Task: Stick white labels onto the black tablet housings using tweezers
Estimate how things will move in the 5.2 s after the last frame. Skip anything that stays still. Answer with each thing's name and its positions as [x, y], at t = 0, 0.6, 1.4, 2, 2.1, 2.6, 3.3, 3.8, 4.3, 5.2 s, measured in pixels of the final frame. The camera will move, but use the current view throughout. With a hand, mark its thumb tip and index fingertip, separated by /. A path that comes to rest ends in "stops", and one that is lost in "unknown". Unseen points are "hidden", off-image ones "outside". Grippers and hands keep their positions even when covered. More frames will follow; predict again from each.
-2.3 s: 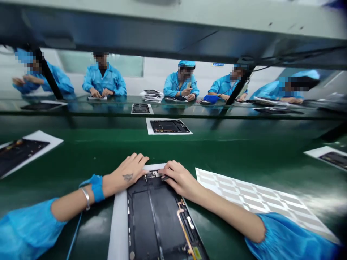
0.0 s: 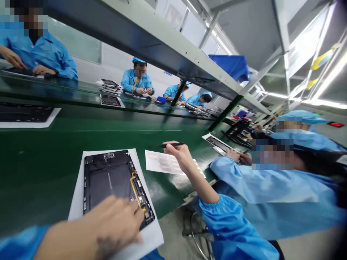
black tablet housing on white sheet: [113, 191] [112, 201] stops
black tweezers: [172, 144] [161, 150] [161, 148] [154, 140] [141, 143] [132, 146] [132, 146] [132, 145] [131, 146] [126, 152]
small white label: hidden hidden hidden [140, 151] [128, 153] [121, 158] stops
left hand: [138, 227]/[139, 224] [149, 169]/[155, 165] [149, 169]/[154, 166] [116, 154]/[113, 158] [111, 157]/[112, 161] [105, 159]/[112, 163] stops
right hand: [165, 144]/[163, 145] [159, 146]/[159, 151] [157, 145]/[158, 151] [150, 137]/[148, 143] [137, 138]/[136, 145] [127, 143]/[129, 151] [126, 143]/[128, 150] [126, 143]/[128, 150] [125, 143]/[128, 151] [119, 152]/[118, 156]

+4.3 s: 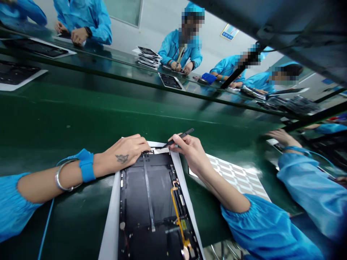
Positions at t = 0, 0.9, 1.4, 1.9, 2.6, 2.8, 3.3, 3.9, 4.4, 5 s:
black tweezers: [177, 139] [171, 147] [170, 148] [185, 159] [178, 170] [178, 169] [190, 156] [179, 173] [195, 153] [159, 148]
right hand: [172, 134]/[170, 143] [162, 146]/[158, 148] [162, 149]/[158, 150] [176, 158]/[171, 156] [170, 164]/[165, 161] [170, 164]/[164, 161] [181, 155]/[177, 154] [171, 167]/[164, 163] [186, 153]/[179, 150] [159, 150]/[159, 153]

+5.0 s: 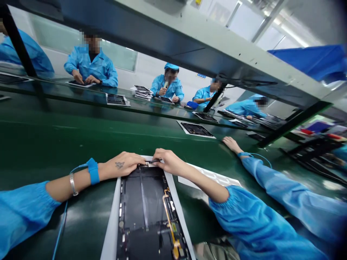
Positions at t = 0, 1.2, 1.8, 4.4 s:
black tweezers: [154, 161] [163, 171] [161, 170] [179, 146]
left hand: [136, 163]/[146, 166] [137, 165]/[145, 167] [138, 164]/[146, 168] [142, 141]/[145, 135]
right hand: [154, 163]/[154, 166] [161, 170]/[152, 169] [156, 168]/[148, 168] [176, 148]/[173, 147]

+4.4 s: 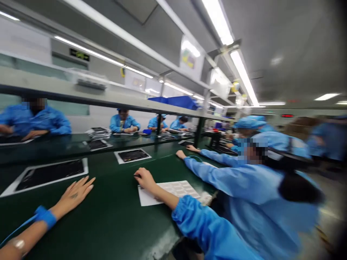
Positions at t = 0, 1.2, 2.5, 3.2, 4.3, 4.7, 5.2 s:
black tablet housing on white sheet: [132, 155] [124, 159] outside stops
black tweezers: [137, 176] hidden [154, 179] [149, 177] [150, 174] [123, 189] [120, 192]
small white label: hidden hidden hidden hidden [140, 185] [109, 203] [104, 212]
left hand: [95, 185]/[101, 178] [92, 189]/[96, 182] [139, 195]/[144, 189] [138, 200]/[146, 197] [112, 193]/[114, 197] [110, 206]/[107, 213] [105, 213]/[98, 224]
right hand: [135, 179]/[132, 179] [106, 166]/[107, 163] [152, 175]/[152, 180] [145, 176]/[147, 182] [145, 171]/[146, 177] [120, 185]/[119, 191] [111, 196]/[114, 204]

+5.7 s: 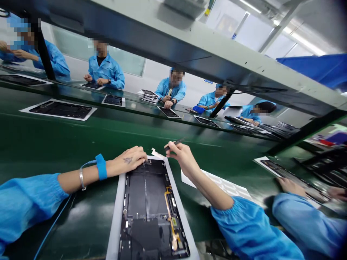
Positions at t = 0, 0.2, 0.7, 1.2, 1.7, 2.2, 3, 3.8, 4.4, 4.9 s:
black tweezers: [173, 146] [168, 149] [165, 148] [162, 147] [162, 147] [162, 147] [162, 148] [166, 158] [164, 161] [164, 164]
small white label: [158, 154] [158, 161] [158, 163] [159, 163] [159, 163] [159, 163] [159, 164] [157, 164] [155, 164] [153, 164]
right hand: [169, 141]/[166, 148] [164, 144]/[164, 154] [159, 145]/[162, 155] [157, 144]/[161, 155] [156, 144]/[161, 154] [156, 144]/[162, 154] [156, 145]/[163, 154] [160, 158]/[156, 161] [159, 160]/[154, 160] [158, 163]/[153, 163]

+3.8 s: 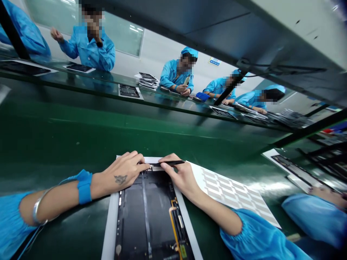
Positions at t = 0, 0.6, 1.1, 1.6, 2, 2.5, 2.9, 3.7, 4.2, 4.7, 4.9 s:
black tweezers: [170, 163] [167, 167] [167, 173] [168, 170] [174, 165] [183, 159] [183, 159] [183, 160] [183, 159] [188, 156] [158, 165]
left hand: [138, 167]/[149, 169] [138, 166]/[148, 169] [139, 167]/[147, 169] [139, 166]/[149, 169] [138, 167]/[149, 168] [140, 169]/[154, 168] [138, 169]/[153, 168] [139, 169]/[154, 168] [137, 169]/[153, 169] [150, 168]/[162, 167] [137, 169]/[148, 170]
right hand: [162, 164]/[157, 166] [160, 167]/[155, 167] [160, 171]/[154, 171] [161, 170]/[155, 169] [167, 164]/[162, 167] [177, 154]/[173, 162] [177, 155]/[172, 163] [177, 155]/[173, 163] [178, 154]/[175, 162] [180, 155]/[175, 157] [159, 166]/[158, 170]

